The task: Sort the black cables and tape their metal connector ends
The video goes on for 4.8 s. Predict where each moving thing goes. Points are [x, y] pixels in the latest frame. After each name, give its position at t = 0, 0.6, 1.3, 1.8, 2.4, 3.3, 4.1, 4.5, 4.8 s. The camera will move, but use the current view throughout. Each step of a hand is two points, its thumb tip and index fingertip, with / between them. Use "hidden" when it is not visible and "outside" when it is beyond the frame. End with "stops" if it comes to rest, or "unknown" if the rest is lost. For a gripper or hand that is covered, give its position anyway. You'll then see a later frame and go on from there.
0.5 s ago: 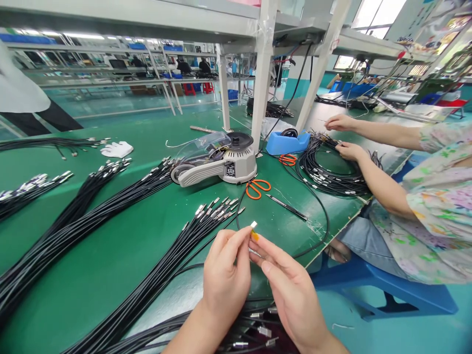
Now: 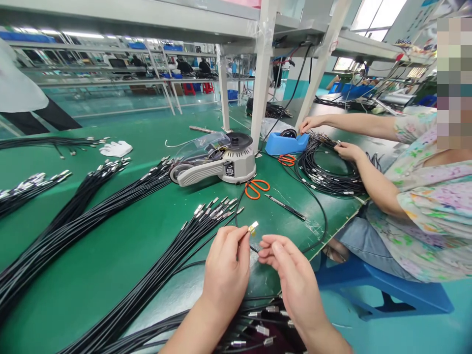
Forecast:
black cable with metal connector: [253, 226] [252, 226] [256, 230] [265, 257] [275, 245] [277, 252] [274, 254] [276, 255] [282, 259]
yellow tape piece: [252, 231] [252, 232] [254, 234] [264, 259] [270, 245] [273, 253] [281, 254] [283, 255] [286, 259]
left hand: [246, 238]/[249, 231] [246, 237]/[248, 238] [256, 237]/[253, 248] [269, 263]/[267, 275] [263, 252]/[268, 255] [269, 258]/[270, 265] [276, 258]/[272, 276] [276, 260]/[276, 273] [283, 263]/[278, 281]
right hand: [273, 245]/[264, 241] [258, 238]/[256, 244] [261, 238]/[259, 245] [260, 245]/[261, 250] [277, 257]/[273, 241] [283, 262]/[278, 252] [285, 251]/[285, 255] [287, 251]/[287, 258] [288, 258]/[289, 264]

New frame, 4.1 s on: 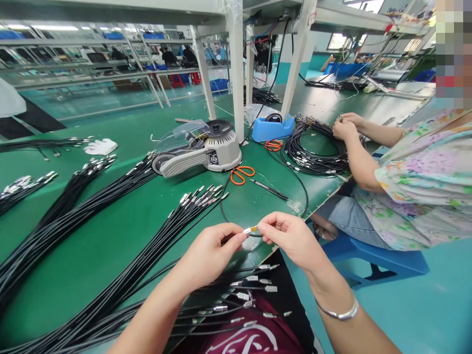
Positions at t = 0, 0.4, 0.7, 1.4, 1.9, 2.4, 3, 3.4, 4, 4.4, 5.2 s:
black cable with metal connector: [249, 231] [251, 232] [255, 235] [256, 238] [276, 286] hidden hidden hidden hidden hidden hidden
black cable with metal connector: hidden hidden hidden hidden [222, 195] [232, 197] [225, 201] [217, 202] [212, 201] [222, 200] [235, 208]
left hand: [248, 233]/[246, 250] [249, 236]/[251, 247] [254, 237]/[251, 254] [254, 237]/[252, 256] [222, 204]/[224, 208] [229, 203]/[232, 200] [221, 210]/[227, 203] [214, 210]/[221, 204] [206, 210]/[215, 203] [215, 210]/[222, 204] [225, 222]/[234, 219]
right hand: [259, 227]/[260, 232] [260, 228]/[262, 234] [260, 233]/[263, 239] [260, 236]/[261, 242] [278, 273]/[288, 288] [253, 203]/[251, 210] [232, 148]/[233, 152] [206, 137]/[200, 148] [195, 134]/[193, 137] [231, 204]/[232, 212] [235, 215]/[236, 227]

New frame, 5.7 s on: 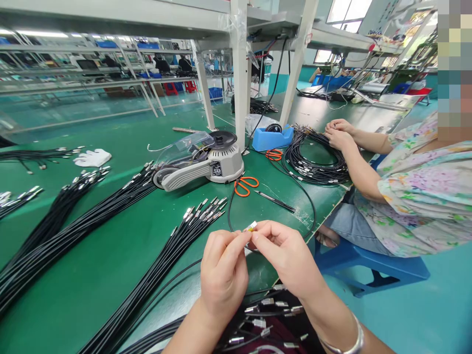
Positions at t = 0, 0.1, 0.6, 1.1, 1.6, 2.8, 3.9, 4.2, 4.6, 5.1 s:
black cable with metal connector: [251, 226] [252, 226] [252, 225] [252, 228] [253, 225] [256, 244] [271, 248] [277, 250] [278, 250] [286, 278]
yellow tape piece: [250, 230] [250, 230] [251, 232] [252, 234] [250, 230] [256, 245] [273, 246] hidden hidden hidden
left hand: [241, 243]/[254, 236] [241, 243]/[254, 235] [240, 242]/[252, 229] [240, 239]/[245, 229] [242, 240]/[246, 231] [258, 250]/[258, 262] [269, 252]/[274, 260] [277, 252]/[277, 262] [275, 251]/[277, 268] [265, 261]/[268, 268]
right hand: [251, 234]/[256, 248] [251, 235]/[256, 248] [250, 234]/[254, 247] [263, 236]/[250, 236] [253, 234]/[253, 239] [260, 242]/[261, 246] [277, 241]/[279, 247] [281, 245]/[281, 252] [281, 246]/[281, 252] [291, 275]/[298, 285]

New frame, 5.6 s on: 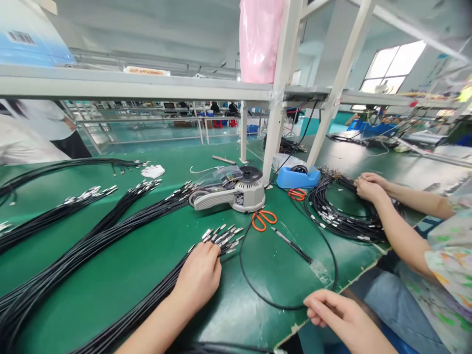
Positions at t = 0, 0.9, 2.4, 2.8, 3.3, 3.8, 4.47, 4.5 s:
black cable with metal connector: hidden [231, 249] [240, 260] [238, 265] [237, 267] [236, 268] [237, 264] [237, 264]
yellow tape piece: hidden hidden [250, 250] [250, 266] [235, 275] [234, 272] hidden hidden
left hand: [216, 255]/[220, 258] [228, 252]/[236, 246] [235, 268]/[243, 260] [231, 272]/[240, 266] [226, 278]/[233, 282] [222, 280]/[234, 281] [223, 279]/[235, 272] [223, 279]/[235, 271]
right hand: [308, 298]/[304, 309] [234, 179]/[231, 182] [240, 260]/[249, 257] [246, 269]/[247, 274] [233, 280]/[236, 290] [232, 279]/[234, 289] stops

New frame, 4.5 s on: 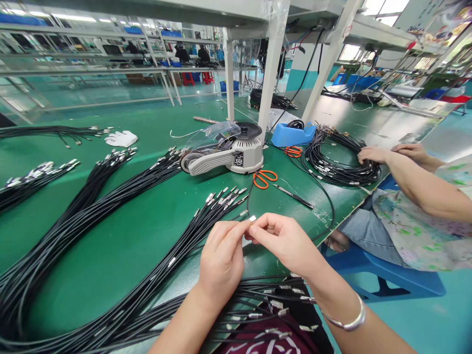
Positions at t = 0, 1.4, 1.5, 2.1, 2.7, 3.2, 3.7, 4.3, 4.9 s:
black cable with metal connector: [252, 218] [248, 221] [248, 221] [248, 221] [259, 237] [262, 233] [263, 229] [264, 231] [266, 241]
yellow tape piece: hidden [246, 225] [246, 225] [245, 225] [255, 240] [258, 233] [258, 230] [263, 231] [269, 240]
left hand: [240, 233]/[254, 224] [240, 230]/[245, 235] [240, 229]/[245, 234] [244, 228]/[244, 237] [252, 243]/[253, 252] [250, 238]/[258, 235] [251, 239]/[258, 233] [252, 240]/[263, 230] [181, 247]/[185, 244]
right hand: [249, 230]/[251, 237] [250, 230]/[248, 234] [249, 230]/[248, 234] [250, 229]/[249, 235] [260, 227]/[258, 215] [264, 238]/[260, 229] [274, 228]/[270, 218] [266, 230]/[268, 237] [270, 240]/[273, 245]

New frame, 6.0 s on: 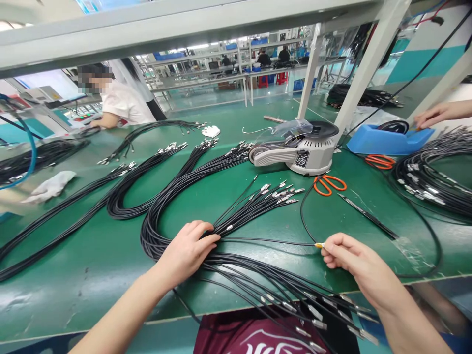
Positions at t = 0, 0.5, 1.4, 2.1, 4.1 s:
black cable with metal connector: [318, 245] [318, 236] [316, 234] [320, 238] hidden
yellow tape piece: [320, 246] [320, 236] [320, 234] [324, 239] hidden
black cable with metal connector: [236, 204] [244, 193] stops
left hand: [212, 242]/[220, 240] [234, 238]/[236, 237] [316, 238]/[317, 243] [318, 240]/[314, 250] [306, 257]/[310, 258]
right hand: [325, 244]/[326, 253] [325, 231]/[321, 230] [328, 236]/[326, 239] [329, 236]/[328, 243] [329, 133]/[315, 123]

